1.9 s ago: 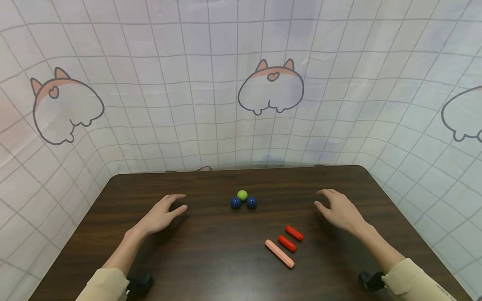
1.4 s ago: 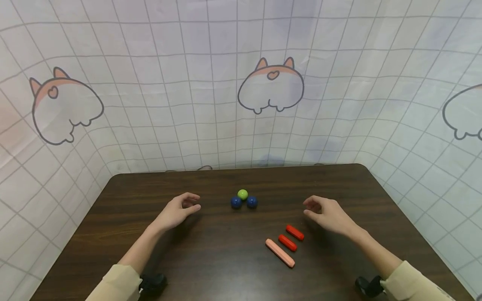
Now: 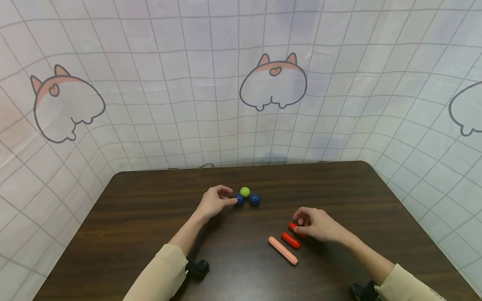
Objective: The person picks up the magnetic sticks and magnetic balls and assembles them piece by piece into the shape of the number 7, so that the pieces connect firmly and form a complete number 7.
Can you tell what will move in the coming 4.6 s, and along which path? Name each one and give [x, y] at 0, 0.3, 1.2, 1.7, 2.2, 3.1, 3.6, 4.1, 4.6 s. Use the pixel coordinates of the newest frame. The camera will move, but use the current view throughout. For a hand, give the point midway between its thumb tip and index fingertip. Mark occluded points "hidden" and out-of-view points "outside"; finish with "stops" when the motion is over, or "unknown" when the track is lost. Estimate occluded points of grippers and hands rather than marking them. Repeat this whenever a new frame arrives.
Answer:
dark blue magnetic ball: [239, 200] [239, 199] [239, 200] [236, 202] [234, 206] [235, 210] [236, 213] stops
short red magnetic stick: [297, 230] [296, 229] [295, 229] [297, 229] [291, 221] [270, 213] [263, 213] [255, 214] [249, 213]
left hand: [235, 195] [236, 195] [237, 197] [236, 199] [235, 202] [237, 207] stops
right hand: [291, 222] [291, 223] [291, 226] [294, 227] [288, 219] [270, 211] [262, 210] [255, 211] [251, 210]

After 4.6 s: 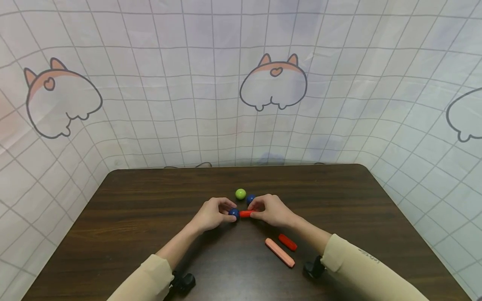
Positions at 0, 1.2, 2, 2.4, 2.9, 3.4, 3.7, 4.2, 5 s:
dark blue magnetic ball: [251, 199] [251, 199] [251, 200] [254, 200] [258, 202] stops
right hand: [248, 211] [254, 201] [250, 197] [252, 197] [255, 199] [258, 201] stops

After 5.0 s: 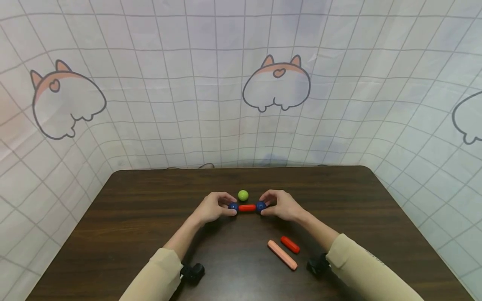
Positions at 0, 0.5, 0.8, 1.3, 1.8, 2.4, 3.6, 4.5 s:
short red magnetic stick: [290, 245] [290, 245] [290, 245] [290, 245] [290, 244] [289, 243] [275, 229] [253, 236]
right hand: [259, 204] [267, 206] [272, 215] [282, 230] [284, 238] [285, 239] [272, 225] [251, 232]

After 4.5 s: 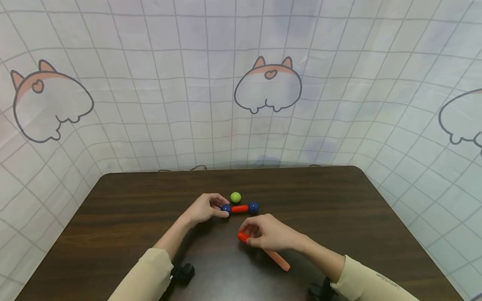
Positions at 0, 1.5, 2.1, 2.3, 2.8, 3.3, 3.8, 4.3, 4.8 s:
short red magnetic stick: [246, 238] [232, 254] [230, 260] stops
right hand: [243, 235] [229, 251] [228, 255] [228, 256] [229, 256] [244, 242] [260, 237] [264, 244] [265, 248]

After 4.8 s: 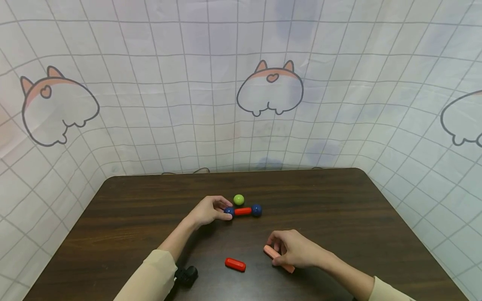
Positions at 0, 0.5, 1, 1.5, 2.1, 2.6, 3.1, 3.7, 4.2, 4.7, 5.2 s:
long pink magnetic stick: [279, 258] [278, 256] [272, 245] [265, 238] [258, 232] [256, 228] stops
left hand: [232, 209] [232, 209] [232, 210] [232, 209] [232, 209] [232, 209] [232, 209] [224, 213] [236, 242] [241, 260] [242, 261]
right hand: [268, 250] [268, 248] [264, 235] [260, 225] [256, 220] [254, 217] stops

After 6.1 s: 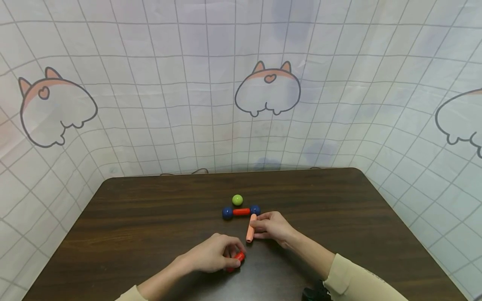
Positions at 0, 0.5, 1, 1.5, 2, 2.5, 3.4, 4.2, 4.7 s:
short red magnetic stick: [237, 260] [237, 259] [237, 258] [241, 256] [244, 251] [245, 252] [236, 253] stops
left hand: [243, 255] [242, 252] [242, 248] [244, 248] [248, 245] [248, 244] [240, 243] [238, 248] [238, 249]

